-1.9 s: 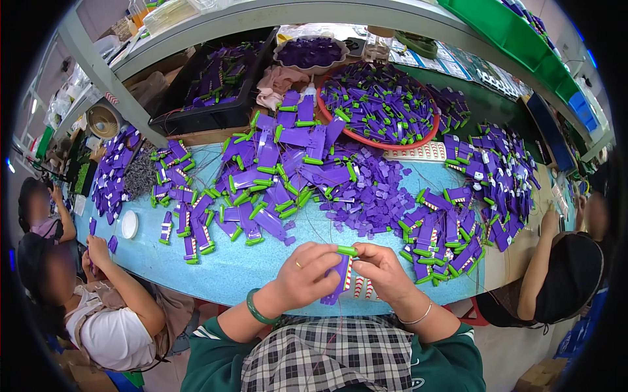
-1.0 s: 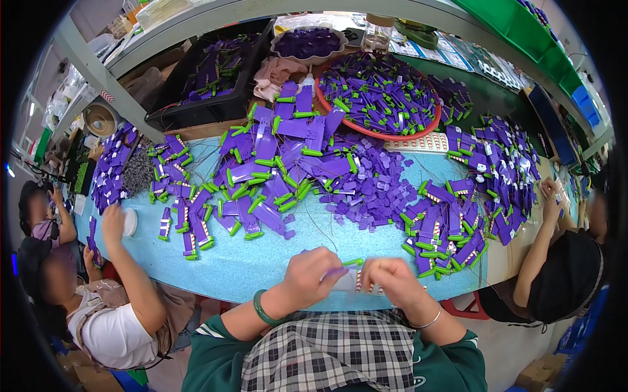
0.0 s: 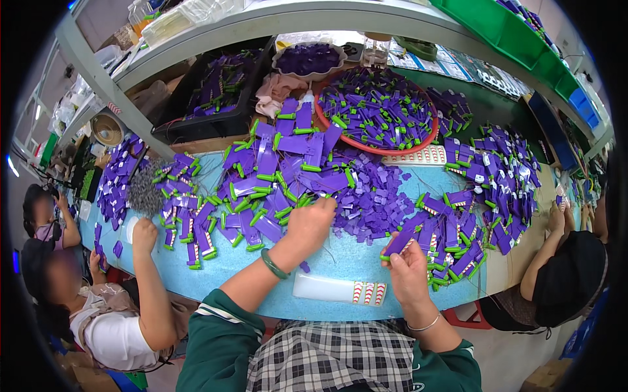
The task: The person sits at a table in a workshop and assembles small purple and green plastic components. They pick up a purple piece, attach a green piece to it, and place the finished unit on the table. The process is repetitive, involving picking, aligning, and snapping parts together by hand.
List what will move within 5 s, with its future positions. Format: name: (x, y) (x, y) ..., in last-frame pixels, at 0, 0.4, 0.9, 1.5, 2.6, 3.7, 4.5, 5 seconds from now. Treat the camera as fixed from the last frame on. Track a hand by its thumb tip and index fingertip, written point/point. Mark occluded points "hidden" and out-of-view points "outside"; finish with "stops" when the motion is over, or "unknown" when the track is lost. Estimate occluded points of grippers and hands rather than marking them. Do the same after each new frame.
purple plate with green end and sticker: (399, 243) (378, 256) (388, 253) (365, 248) (332, 279) (343, 268) (351, 275) (431, 242)
purple plate with green end and wires: (335, 181) (336, 178) (331, 191) (341, 244) (331, 286) (336, 272) (348, 278) (430, 245)
left hand: (335, 216)/(332, 208) (339, 198)/(343, 191) (346, 217)/(346, 212) (338, 245)/(340, 232) (341, 285)/(339, 278) (350, 274)/(350, 270) (355, 278)/(352, 279) (344, 213)/(336, 196)
right hand: (391, 255)/(393, 237) (377, 268)/(378, 242) (386, 267)/(388, 244) (368, 263)/(372, 240) (344, 287)/(344, 279) (353, 267)/(354, 262) (356, 272)/(362, 269) (441, 229)/(446, 221)

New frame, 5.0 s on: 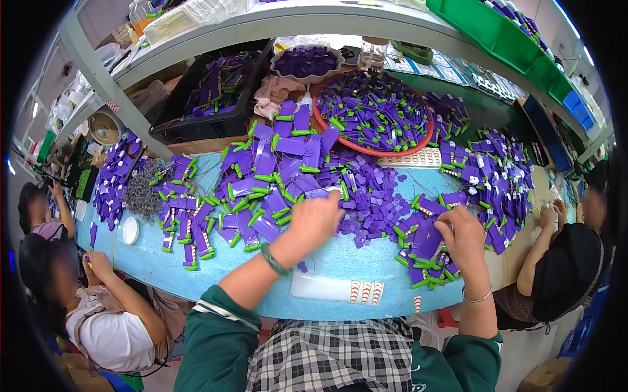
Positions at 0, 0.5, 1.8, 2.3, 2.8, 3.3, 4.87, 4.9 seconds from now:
purple plate with green end: (327, 194) (314, 193) (327, 263) (332, 258) (332, 262) (336, 268) (340, 280) (340, 280)
red and white teeth sticker: (354, 291) (354, 291) (352, 263) (351, 261) (350, 263) (354, 270) (348, 285) (348, 286)
left hand: (340, 214)/(332, 198) (306, 203)/(306, 196) (342, 271)/(344, 270) (338, 268)/(347, 250) (346, 276)/(350, 257) (347, 278)/(353, 268) (329, 285)/(336, 288) (330, 285)/(336, 288)
right hand: (436, 229)/(441, 221) (356, 290)/(356, 281) (348, 273)/(352, 264) (345, 270)/(351, 266) (345, 273)/(352, 269) (348, 274)/(358, 264) (346, 268)/(348, 270) (346, 268)/(348, 271)

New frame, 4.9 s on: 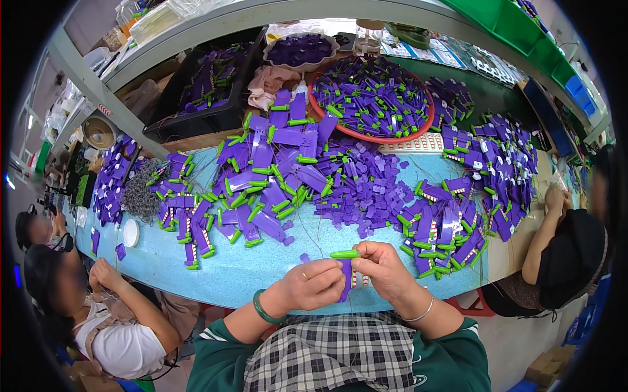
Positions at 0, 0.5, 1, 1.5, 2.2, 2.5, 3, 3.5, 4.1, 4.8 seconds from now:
purple plate with green end: (344, 274) (347, 284) (366, 258) (369, 246) (357, 246) (359, 248) (355, 256) (340, 275) (322, 266) (321, 245)
red and white teeth sticker: (353, 278) (359, 287) (369, 264) (377, 245) (366, 247) (369, 249) (363, 256) (359, 274) hidden hidden
purple plate with green end and wires: hidden hidden hidden (305, 193) (331, 235) (329, 241) (332, 248) (336, 272) (321, 268) (319, 247)
left hand: (334, 278)/(341, 281) (335, 289)/(340, 287) (358, 266)/(354, 261) (323, 218)/(320, 210) (339, 248)/(339, 233) (336, 250)/(332, 243) (334, 254)/(331, 244) (345, 278)/(346, 266) (326, 276)/(323, 273) (324, 248)/(329, 246)
right hand: (350, 260)/(352, 263) (341, 274)/(347, 290) (365, 268)/(367, 257) (372, 258)/(368, 244) (362, 258)/(360, 237) (361, 262)/(362, 240) (361, 265)/(357, 247) (355, 287)/(347, 266) (363, 252)/(361, 248) (359, 246)/(354, 241)

